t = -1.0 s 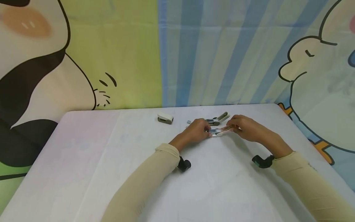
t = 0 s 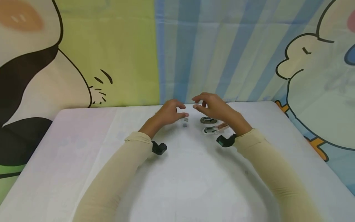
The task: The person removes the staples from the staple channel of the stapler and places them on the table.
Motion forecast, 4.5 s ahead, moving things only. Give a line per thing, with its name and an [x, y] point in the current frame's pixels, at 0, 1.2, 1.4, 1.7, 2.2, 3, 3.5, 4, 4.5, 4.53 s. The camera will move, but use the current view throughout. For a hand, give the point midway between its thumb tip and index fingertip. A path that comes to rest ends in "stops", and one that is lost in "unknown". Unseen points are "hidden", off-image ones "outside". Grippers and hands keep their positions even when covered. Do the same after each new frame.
white and olive stapler: hidden [161, 116] [164, 118] [166, 121] [175, 130] [183, 149] stops
left hand: [186, 112] [158, 118] [160, 120] [162, 124] [170, 133] [178, 153] stops
right hand: [192, 104] [162, 118] [164, 120] [166, 123] [175, 134] [183, 153] [179, 153] [181, 152] [186, 149] [186, 150]

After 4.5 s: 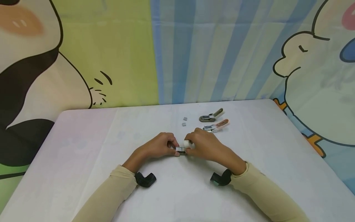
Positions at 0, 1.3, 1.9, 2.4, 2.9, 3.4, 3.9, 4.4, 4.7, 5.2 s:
small strip of staples: [179, 149] [178, 149] [178, 149] [178, 149] [181, 138] [184, 129] stops
right hand: [185, 148] [179, 152] [180, 151] [179, 151] [183, 140] [185, 131] [185, 131] [186, 133] [187, 133] [190, 133]

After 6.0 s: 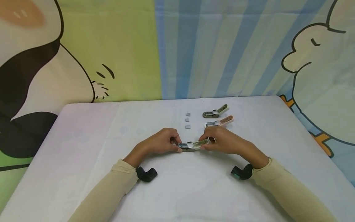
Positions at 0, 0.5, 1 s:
white and olive stapler: [192, 146] [199, 147] [217, 141]
left hand: [180, 150] [187, 152] [205, 146]
right hand: [199, 146] [207, 147] [225, 141]

